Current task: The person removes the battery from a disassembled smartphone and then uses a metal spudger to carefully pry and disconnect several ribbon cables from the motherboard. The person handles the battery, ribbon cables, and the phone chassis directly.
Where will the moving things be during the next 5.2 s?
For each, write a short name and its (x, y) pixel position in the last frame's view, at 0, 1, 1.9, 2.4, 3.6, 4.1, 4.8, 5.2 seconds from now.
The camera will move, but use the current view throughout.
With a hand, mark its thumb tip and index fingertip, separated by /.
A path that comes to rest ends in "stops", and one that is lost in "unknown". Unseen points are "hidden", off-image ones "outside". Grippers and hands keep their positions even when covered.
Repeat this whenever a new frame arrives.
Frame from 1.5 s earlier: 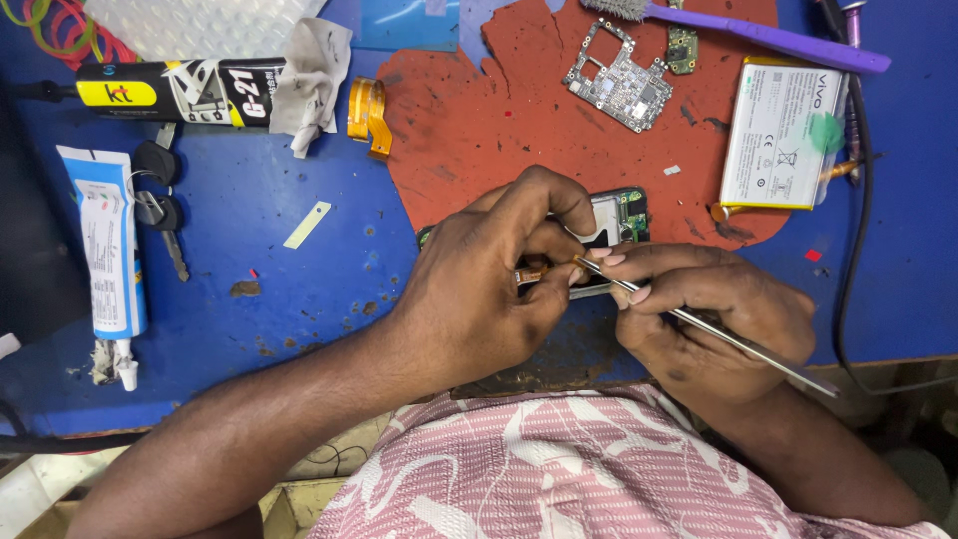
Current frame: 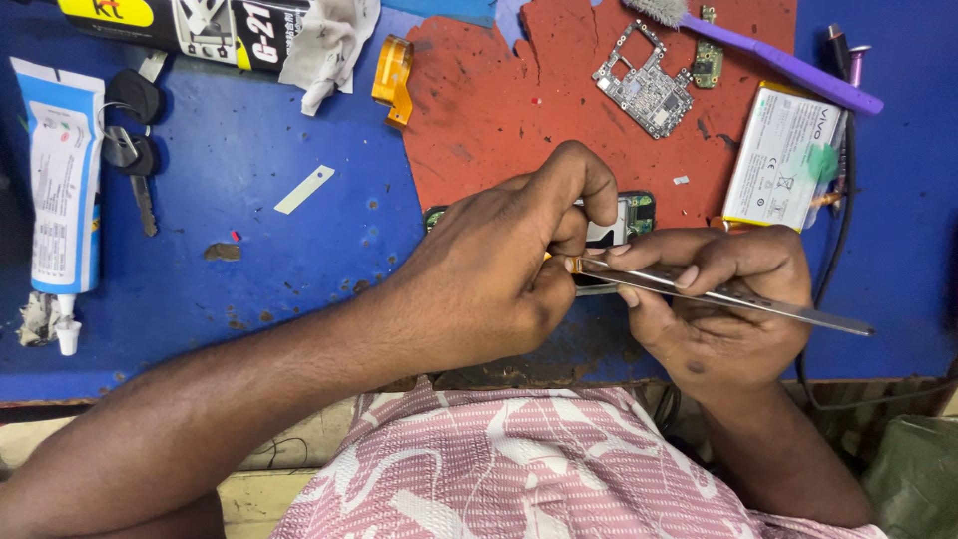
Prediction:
disassembled smartphone chassis: (542, 249) (509, 224) (491, 224) (489, 229) (488, 238) (492, 239) (515, 238) (517, 240)
long metal tweezers: (721, 298) (778, 270) (651, 250) (651, 306) (657, 292) (632, 275) (685, 293) (674, 302)
left hand: (554, 273)/(591, 210) (548, 238)/(580, 201) (543, 228)/(542, 170) (530, 242)/(587, 188) (570, 271)/(617, 165) (549, 278)/(601, 209) (517, 271)/(536, 244) (494, 274)/(549, 266)
right hand: (635, 287)/(701, 269) (675, 239)/(747, 243) (613, 224)/(602, 197) (616, 277)/(607, 258) (607, 261)/(614, 243) (590, 265)/(593, 241) (622, 245)/(631, 221) (624, 264)/(619, 238)

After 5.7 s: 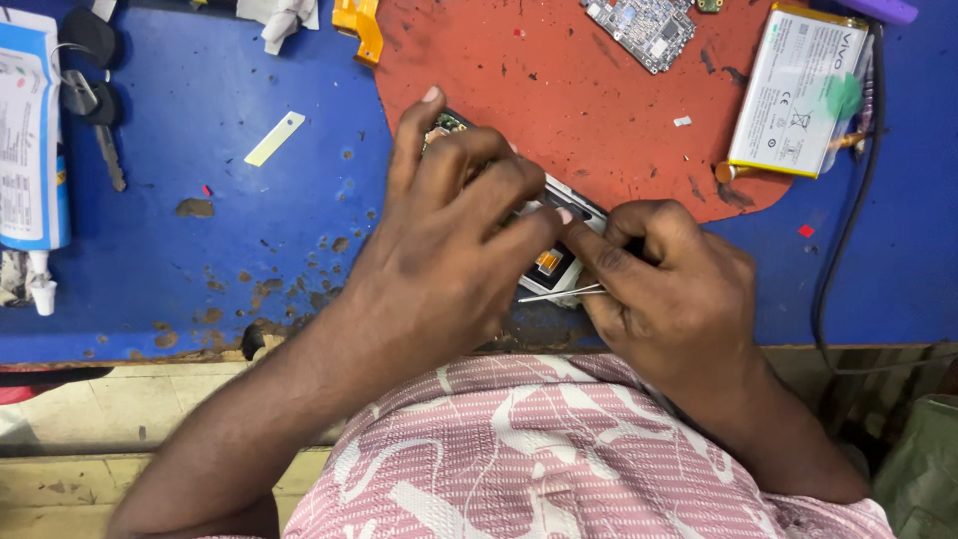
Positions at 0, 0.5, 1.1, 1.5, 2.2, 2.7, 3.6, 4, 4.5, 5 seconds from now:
long metal tweezers: (621, 286) (834, 259) (732, 277) (710, 287) (704, 283) (699, 286) stops
left hand: (519, 246)/(548, 217) (540, 264)/(552, 243) (548, 273)/(550, 254) (550, 274)/(545, 257) (545, 278)/(545, 260) (542, 277)/(547, 263) (547, 291)/(544, 270) stops
right hand: (589, 263)/(564, 220) (885, 261)/(752, 217) (640, 259)/(652, 241) (627, 255)/(637, 251) (622, 259)/(629, 246) (619, 252)/(625, 248) (613, 258)/(618, 252) stops

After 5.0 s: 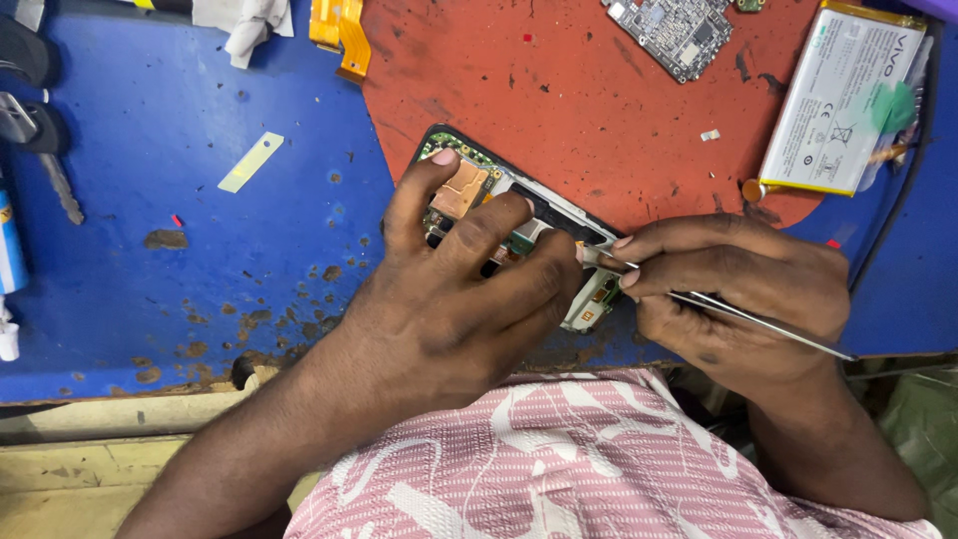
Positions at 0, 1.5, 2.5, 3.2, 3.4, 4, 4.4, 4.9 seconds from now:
right hand: (627, 269)/(634, 264) (621, 270)/(627, 269) (615, 277)/(620, 271) (618, 275)/(619, 270) (616, 281)/(617, 270) (611, 281)/(616, 270) (613, 285)/(617, 274) (614, 294)/(619, 276)

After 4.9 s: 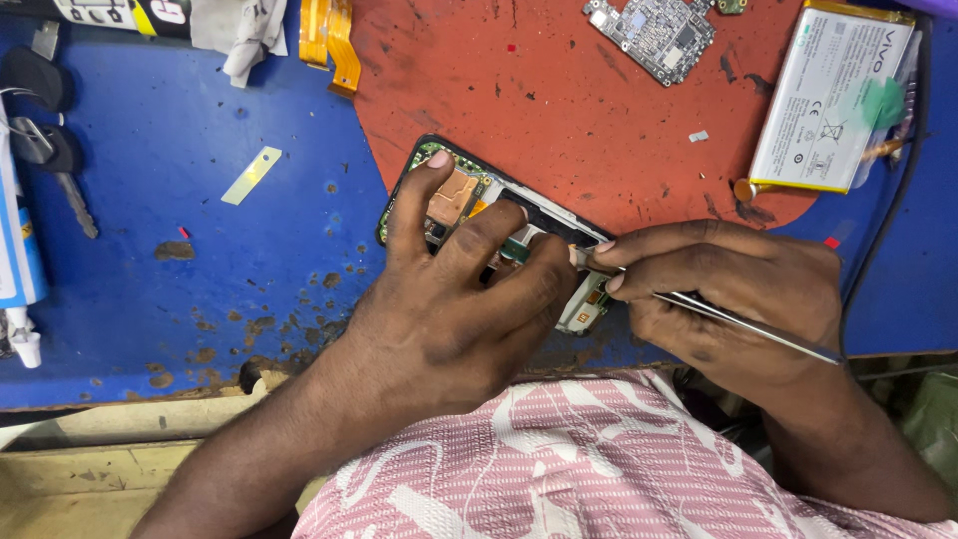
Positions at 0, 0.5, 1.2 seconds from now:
disassembled smartphone chassis: (500, 234) (502, 233) (524, 241)
long metal tweezers: (709, 308) (711, 308) (822, 303)
left hand: (558, 313)/(560, 282) (555, 313)/(555, 282) (547, 295)/(564, 273)
right hand: (620, 297)/(624, 279) (631, 289)/(630, 278) (725, 253)/(766, 263)

